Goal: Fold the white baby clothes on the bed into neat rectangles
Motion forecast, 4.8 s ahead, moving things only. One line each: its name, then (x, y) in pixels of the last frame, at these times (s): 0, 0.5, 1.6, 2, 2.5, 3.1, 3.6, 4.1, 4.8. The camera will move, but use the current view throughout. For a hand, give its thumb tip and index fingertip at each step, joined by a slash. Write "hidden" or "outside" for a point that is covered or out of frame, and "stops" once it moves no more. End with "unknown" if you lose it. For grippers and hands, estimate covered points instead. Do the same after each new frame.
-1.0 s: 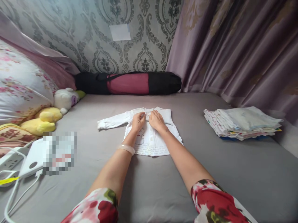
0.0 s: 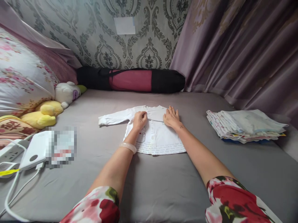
left hand: (145, 115)/(147, 115) (145, 115)/(147, 114) (140, 115)/(143, 109) (147, 116)/(150, 112) (151, 117)/(153, 113) (155, 119)/(153, 112) (155, 119)/(153, 112) (150, 115)/(145, 111) (146, 112)/(144, 109)
right hand: (165, 114)/(167, 109) (162, 113)/(167, 109) (143, 118)/(143, 112) (152, 115)/(153, 110) (156, 114)/(156, 109) (161, 111)/(162, 109) (161, 105)/(160, 107) (144, 106)/(143, 105) (147, 106)/(144, 104)

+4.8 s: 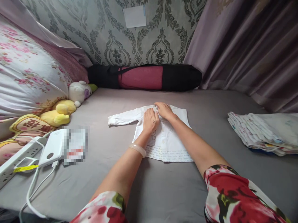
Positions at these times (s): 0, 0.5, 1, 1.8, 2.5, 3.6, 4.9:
left hand: (156, 113)/(154, 109) (155, 111)/(154, 107) (165, 119)/(162, 112) (156, 136)/(151, 125) (155, 139)/(150, 128) (115, 117)/(111, 116) (159, 106)/(161, 104)
right hand: (157, 106)/(154, 104) (156, 109)/(154, 104) (172, 116)/(176, 110) (171, 135)/(171, 126) (163, 145)/(162, 133) (143, 114)/(143, 111) (178, 108)/(166, 110)

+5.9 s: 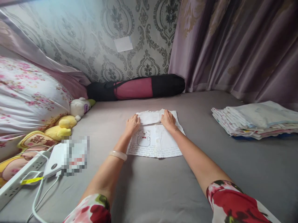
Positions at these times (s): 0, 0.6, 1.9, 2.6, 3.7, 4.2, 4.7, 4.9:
left hand: (139, 118)/(140, 116) (151, 119)/(148, 114) (151, 118)/(147, 114) (149, 129)/(148, 121) (157, 153)/(158, 140) (145, 142)/(145, 135) (136, 138)/(132, 132) (134, 138)/(129, 134)
right hand: (164, 115)/(163, 113) (152, 121)/(151, 115) (161, 116)/(164, 111) (164, 129)/(163, 121) (159, 154)/(157, 140) (171, 141)/(174, 131) (184, 133)/(184, 127) (184, 135)/(184, 130)

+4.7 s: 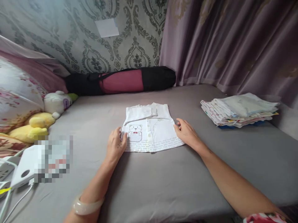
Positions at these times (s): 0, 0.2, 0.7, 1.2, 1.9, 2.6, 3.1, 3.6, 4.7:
white baby shirt with bear print: (149, 127) (149, 127) (149, 128) (149, 124) (147, 115) (148, 113) stops
left hand: (126, 133)/(122, 128) (124, 134)/(119, 129) (124, 149)/(127, 141) (127, 131)/(128, 129) (128, 119)/(128, 114) (134, 116)/(133, 112) (141, 111)/(140, 107) (145, 112)/(144, 108) (138, 111)/(136, 107)
right hand: (175, 125)/(175, 119) (175, 127)/(175, 123) (182, 144)/(174, 138) (174, 126)/(171, 125) (169, 120)/(167, 112) (165, 115)/(166, 106) (156, 111)/(155, 106) (147, 112)/(146, 107) (152, 110)/(152, 105)

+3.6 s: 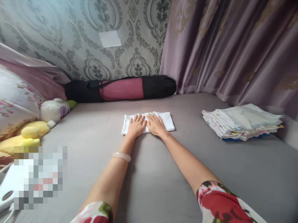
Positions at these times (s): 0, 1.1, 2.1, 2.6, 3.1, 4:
left hand: (146, 121)/(144, 117) (138, 121)/(136, 116) (136, 122)/(132, 118) (133, 121)/(127, 117) (133, 120)/(127, 116) (142, 120)/(139, 115)
right hand: (148, 122)/(147, 116) (152, 120)/(153, 114) (159, 119)/(162, 114) (164, 117)/(168, 113) (163, 117)/(167, 112) (156, 118)/(158, 113)

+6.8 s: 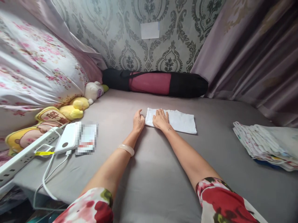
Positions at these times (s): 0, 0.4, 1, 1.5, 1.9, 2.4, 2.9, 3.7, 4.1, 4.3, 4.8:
left hand: (140, 116)/(142, 109) (140, 113)/(142, 110) (149, 116)/(150, 111) (155, 120)/(155, 116) (156, 122)/(156, 116) (156, 123)/(156, 117) (157, 123)/(157, 117) (165, 117)/(166, 114) (166, 120)/(168, 116) stops
right hand: (154, 115)/(157, 110) (144, 114)/(147, 109) (154, 111)/(154, 107) (157, 117)/(157, 111) (171, 116)/(172, 111) (173, 117)/(174, 112) (180, 121)/(181, 115) (172, 118)/(172, 112) (169, 119)/(169, 113) stops

